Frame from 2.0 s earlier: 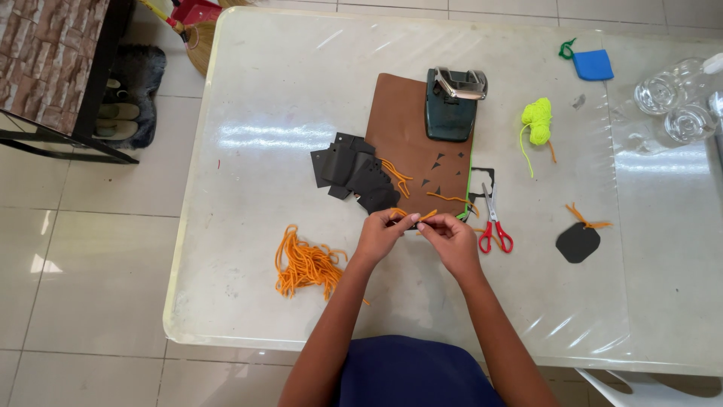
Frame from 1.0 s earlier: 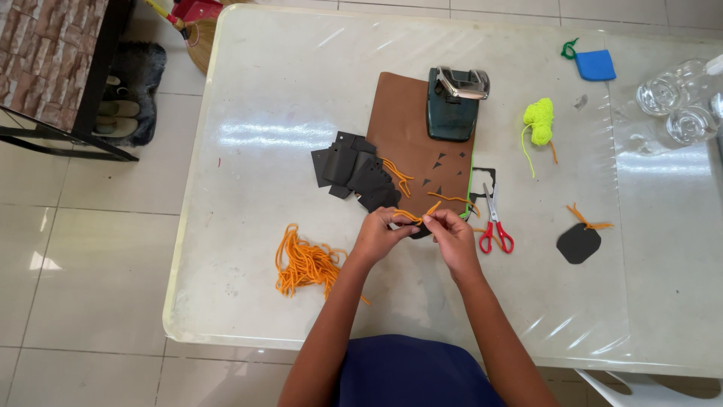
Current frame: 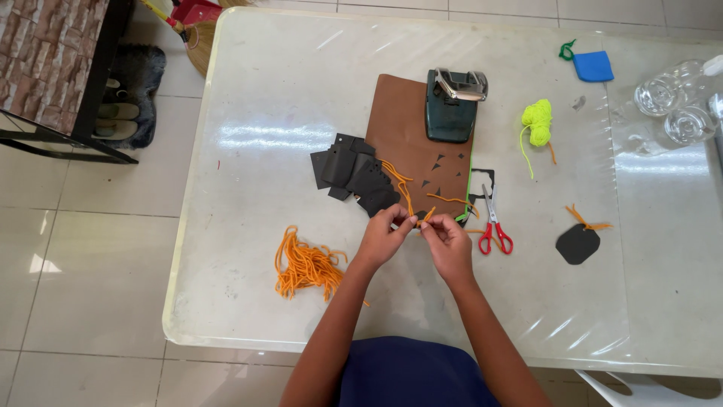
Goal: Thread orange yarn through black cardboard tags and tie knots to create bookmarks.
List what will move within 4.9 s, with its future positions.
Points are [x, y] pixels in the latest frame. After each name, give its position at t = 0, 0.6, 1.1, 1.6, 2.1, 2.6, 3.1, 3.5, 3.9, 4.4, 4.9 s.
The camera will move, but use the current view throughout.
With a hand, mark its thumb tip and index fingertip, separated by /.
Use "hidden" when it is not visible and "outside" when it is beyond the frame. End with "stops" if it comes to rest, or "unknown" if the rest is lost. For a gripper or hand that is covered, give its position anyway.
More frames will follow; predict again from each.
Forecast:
black tag tied with orange yarn: [418, 220] [420, 225] [417, 237] [435, 235] [488, 227] [581, 233] [576, 237] [581, 240] stops
red-handled scissors: [493, 223] [493, 223] [493, 223] [493, 223] [493, 223] [493, 223] [493, 223] [493, 223] [491, 222] [529, 224] [601, 238]
left hand: [415, 220]/[407, 222] [416, 218]/[411, 221] [421, 234]/[425, 232] [417, 216]/[421, 214] [470, 231]/[467, 229] [558, 234]/[560, 221] [555, 244]/[564, 232] [500, 226]/[505, 214] [473, 232]/[477, 220] [499, 233]/[502, 224] [567, 242]/[562, 233]
right hand: [425, 225]/[425, 223] [431, 222]/[429, 223] [425, 231]/[431, 229] [435, 247]/[434, 240] [493, 239]/[482, 242] [571, 246]/[577, 250] [568, 250]/[580, 243] [517, 242]/[521, 244] [502, 240]/[509, 231] [529, 244]/[539, 237] [585, 254]/[584, 252]

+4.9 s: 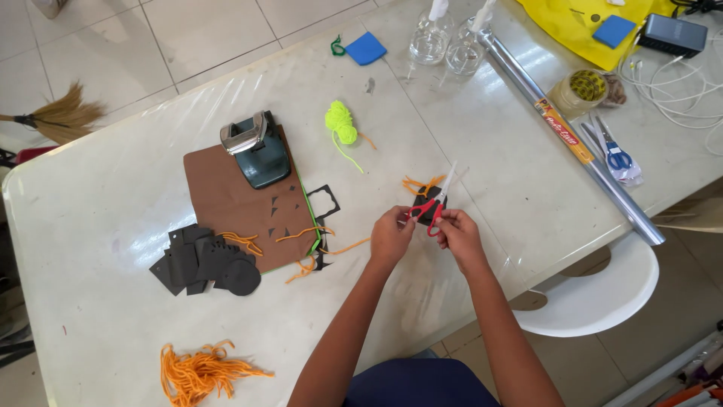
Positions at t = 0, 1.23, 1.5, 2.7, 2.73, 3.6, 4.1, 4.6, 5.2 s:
red-handled scissors: [437, 202] [431, 213] [434, 221] stops
orange yarn strand: [302, 234] [302, 234] [302, 234] [320, 225] [320, 226] [330, 236] [338, 244] [307, 254] [308, 252]
short orange yarn strand: [302, 271] [302, 271] [302, 271] [313, 261] [314, 259] [298, 259] [308, 248] [294, 256] [300, 256]
jagged black cardboard scrap: [321, 261] [321, 261] [321, 261] [321, 261] [321, 261] [321, 261] [321, 261] [324, 268] [328, 276]
left hand: [414, 219]/[410, 212] [400, 239]/[394, 218] [342, 240]/[334, 223] [311, 261]/[306, 259] [311, 257]/[307, 257] [293, 259]/[291, 262] [323, 263]/[316, 260] [304, 264]/[302, 263] [311, 256]/[312, 253]
right hand: [439, 219]/[439, 217] [412, 223]/[419, 225] [356, 231]/[364, 232] [329, 227]/[332, 224] [328, 228]/[331, 224] [338, 234]/[339, 235] [343, 242]/[344, 242] [322, 249]/[322, 252] [317, 257]/[322, 248]

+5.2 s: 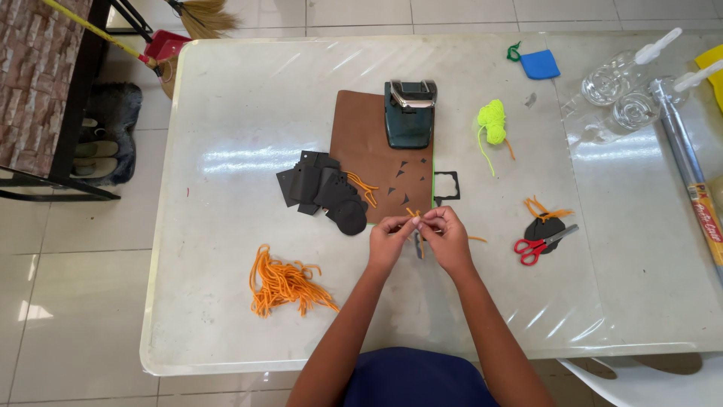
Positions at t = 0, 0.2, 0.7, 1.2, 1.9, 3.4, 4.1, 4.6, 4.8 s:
orange yarn strand: [415, 215] [411, 217] [381, 209] [380, 210] [421, 255] [414, 214] [409, 210] [418, 209] [420, 202]
jagged black cardboard scrap: [418, 245] [422, 258] [433, 288] [430, 295] [433, 281] [444, 198] [445, 183] stops
left hand: [415, 220]/[413, 219] [411, 220]/[412, 219] [371, 197]/[375, 199] [377, 201]/[380, 207] [431, 255]/[424, 261] [414, 202]/[414, 209] [404, 196]/[407, 201] [417, 201]/[418, 206] [418, 195]/[419, 200]
right hand: [419, 223]/[427, 218] [413, 229]/[423, 223] [424, 237]/[424, 233] [445, 296]/[445, 272] [442, 284]/[443, 269] [437, 204]/[440, 201] [429, 224]/[443, 192] [432, 218]/[439, 200] [435, 207]/[441, 192]

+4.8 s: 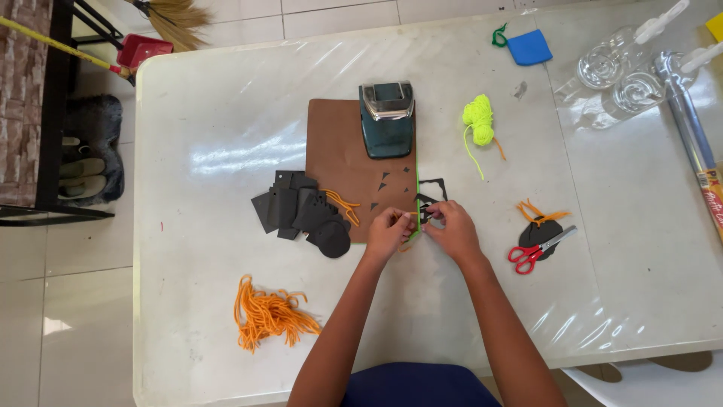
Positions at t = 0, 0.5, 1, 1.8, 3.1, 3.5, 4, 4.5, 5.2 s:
orange yarn strand: [409, 220] [401, 222] [375, 226] [386, 229] [389, 216] stops
jagged black cardboard scrap: [429, 200] [439, 170] [434, 163] [434, 163] [434, 163] [434, 163] [434, 163] [434, 163] hidden
black cardboard frame offcut: [433, 192] [440, 174] stops
left hand: [406, 214]/[408, 218] [397, 208]/[399, 212] [364, 214]/[368, 217] [377, 211]/[378, 215] [372, 202]/[375, 205] stops
right hand: [424, 228]/[429, 210] [436, 186]/[442, 175] [390, 220]/[381, 206] [389, 203]/[384, 184] [436, 189]/[422, 175] [435, 198]/[421, 180] [397, 194]/[405, 169] [403, 202]/[405, 180] [412, 109]/[401, 114]

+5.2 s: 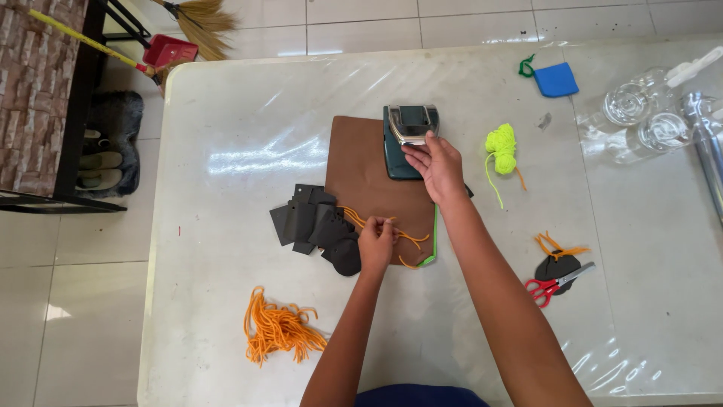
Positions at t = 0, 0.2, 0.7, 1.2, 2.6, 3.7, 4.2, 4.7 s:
dark green hole punch: [409, 140] [407, 140] [427, 140] [446, 162] [446, 178] stops
orange yarn strand: [403, 235] [408, 223] [414, 201] [422, 211] [388, 247] [351, 257] [379, 272] [380, 264]
left hand: [388, 220]/[390, 225] [395, 201]/[397, 205] [402, 179]/[405, 182] [410, 193]/[413, 195] [385, 256]/[386, 236] [347, 236]/[355, 238] [377, 258]/[384, 265] [382, 263]/[389, 268]
right hand: [431, 133]/[419, 136] [428, 133]/[422, 137] [454, 137]/[448, 135] [471, 157]/[466, 160] [405, 234]/[408, 224] [421, 311]/[412, 300] [387, 263]/[386, 255] [399, 255]/[390, 236]

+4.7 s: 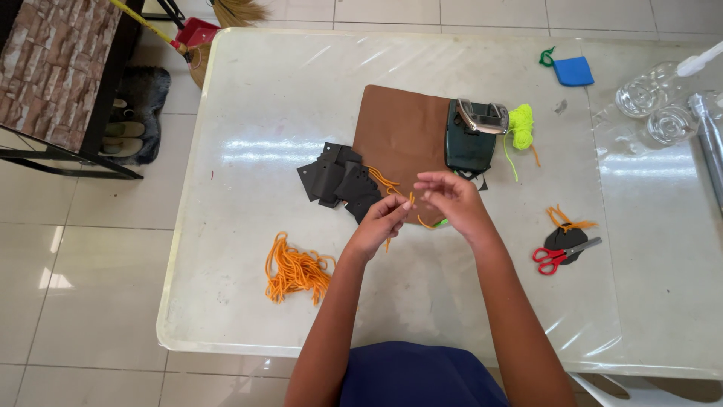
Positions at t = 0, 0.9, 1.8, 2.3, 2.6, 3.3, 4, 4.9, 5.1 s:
left hand: [409, 204]/[414, 210] [409, 211]/[414, 212] [412, 200]/[409, 199] [410, 200]/[409, 204] [406, 201]/[404, 205] [398, 192]/[398, 212] [398, 213]/[397, 210] [366, 213]/[354, 199] [365, 220]/[351, 202]
right hand: [427, 193]/[420, 177] [416, 203]/[413, 202] [415, 204]/[418, 196] [415, 214]/[420, 178] [413, 205]/[412, 202] [410, 207]/[411, 208] [409, 212]/[406, 214] [403, 204]/[403, 208] [401, 207]/[401, 211]

